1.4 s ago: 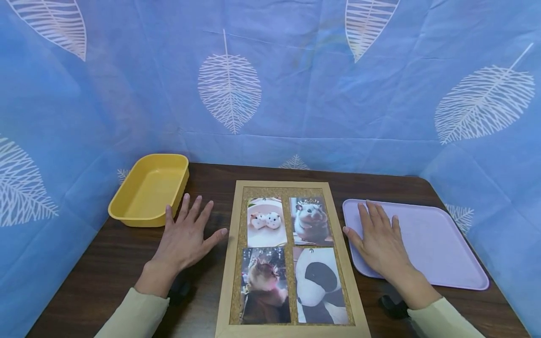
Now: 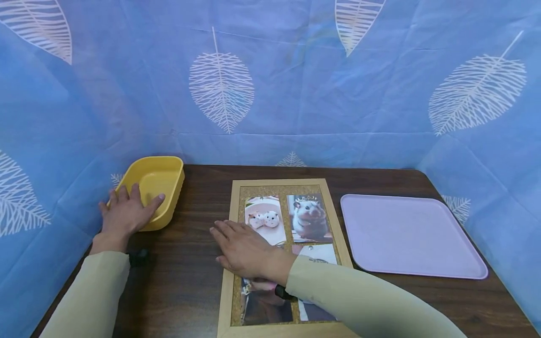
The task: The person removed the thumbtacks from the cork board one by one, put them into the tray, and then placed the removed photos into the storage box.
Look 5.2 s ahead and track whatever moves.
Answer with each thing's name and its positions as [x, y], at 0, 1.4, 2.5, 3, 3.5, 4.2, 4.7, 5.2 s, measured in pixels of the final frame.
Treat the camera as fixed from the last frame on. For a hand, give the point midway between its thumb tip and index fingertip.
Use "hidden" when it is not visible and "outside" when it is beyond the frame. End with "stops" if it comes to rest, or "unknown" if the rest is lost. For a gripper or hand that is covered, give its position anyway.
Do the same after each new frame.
yellow plastic storage box: [148, 192] [154, 237] [143, 245] stops
left hand: [153, 189] [156, 240] [204, 215] [265, 215] [271, 219] unknown
right hand: [220, 243] [190, 276] [220, 248] [287, 215] [305, 216] [300, 207] [277, 192] [265, 198]

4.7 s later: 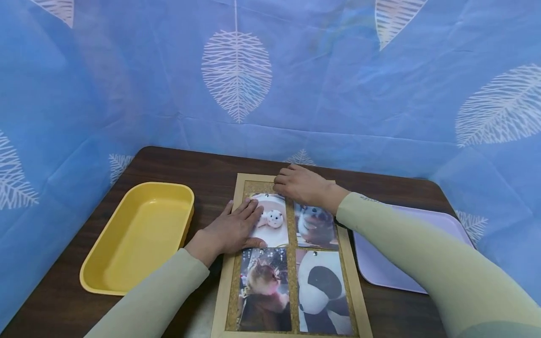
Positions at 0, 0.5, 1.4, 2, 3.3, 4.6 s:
right hand: [286, 191] [272, 196] stops

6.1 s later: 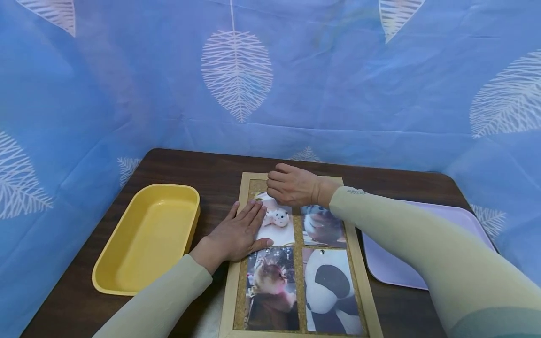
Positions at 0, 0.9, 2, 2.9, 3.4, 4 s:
small metal thumbtack: [272, 193] [333, 204] [399, 231] hidden hidden [397, 229]
right hand: [278, 192] [341, 190] [408, 219] [401, 226] [387, 214] [331, 212]

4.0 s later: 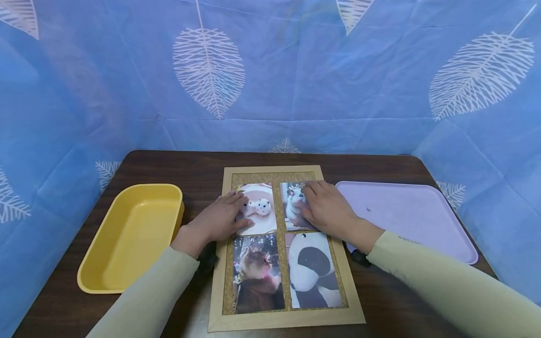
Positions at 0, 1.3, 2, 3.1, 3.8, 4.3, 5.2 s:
photo of two small white animals on pink: [256, 208] [256, 208] [255, 206] [255, 206] [250, 195] [245, 195] [191, 195]
left hand: [256, 210] [232, 174] [240, 174] [251, 195] [244, 184] [240, 183] [185, 179]
right hand: [309, 199] [276, 219] [276, 220] [276, 219] [308, 211] [321, 215] [321, 216]

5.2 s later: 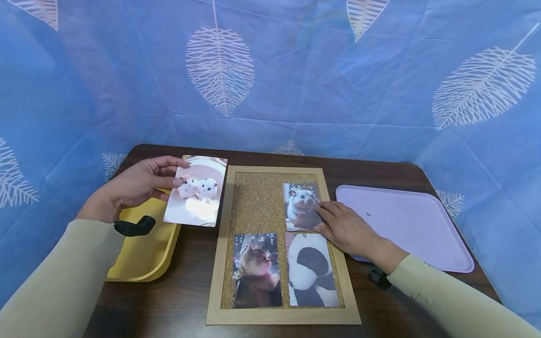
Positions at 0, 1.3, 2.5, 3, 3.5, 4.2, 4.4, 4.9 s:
yellow plastic storage box: [138, 235] [137, 228] [146, 224] stops
photo of two small white animals on pink: [197, 190] [146, 218] [161, 218] [161, 223] [165, 225] stops
left hand: [192, 174] [146, 203] [162, 205] [162, 210] [153, 213] [211, 186] [240, 186] [289, 196]

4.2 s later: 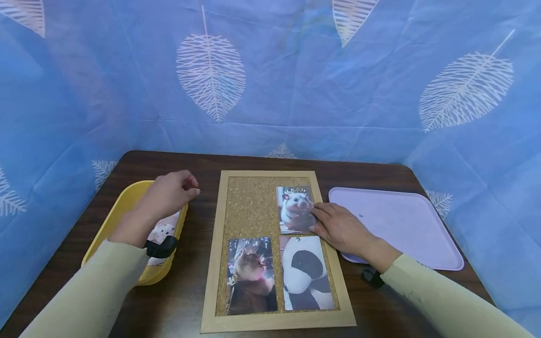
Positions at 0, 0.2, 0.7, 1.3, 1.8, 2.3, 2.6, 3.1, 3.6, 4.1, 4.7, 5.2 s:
left hand: [204, 191] [233, 191] [282, 199] [297, 212] [296, 214] unknown
right hand: [318, 218] [320, 218] [321, 217] [321, 218] [322, 214] [314, 184] [307, 184] [300, 189] [296, 188] stops

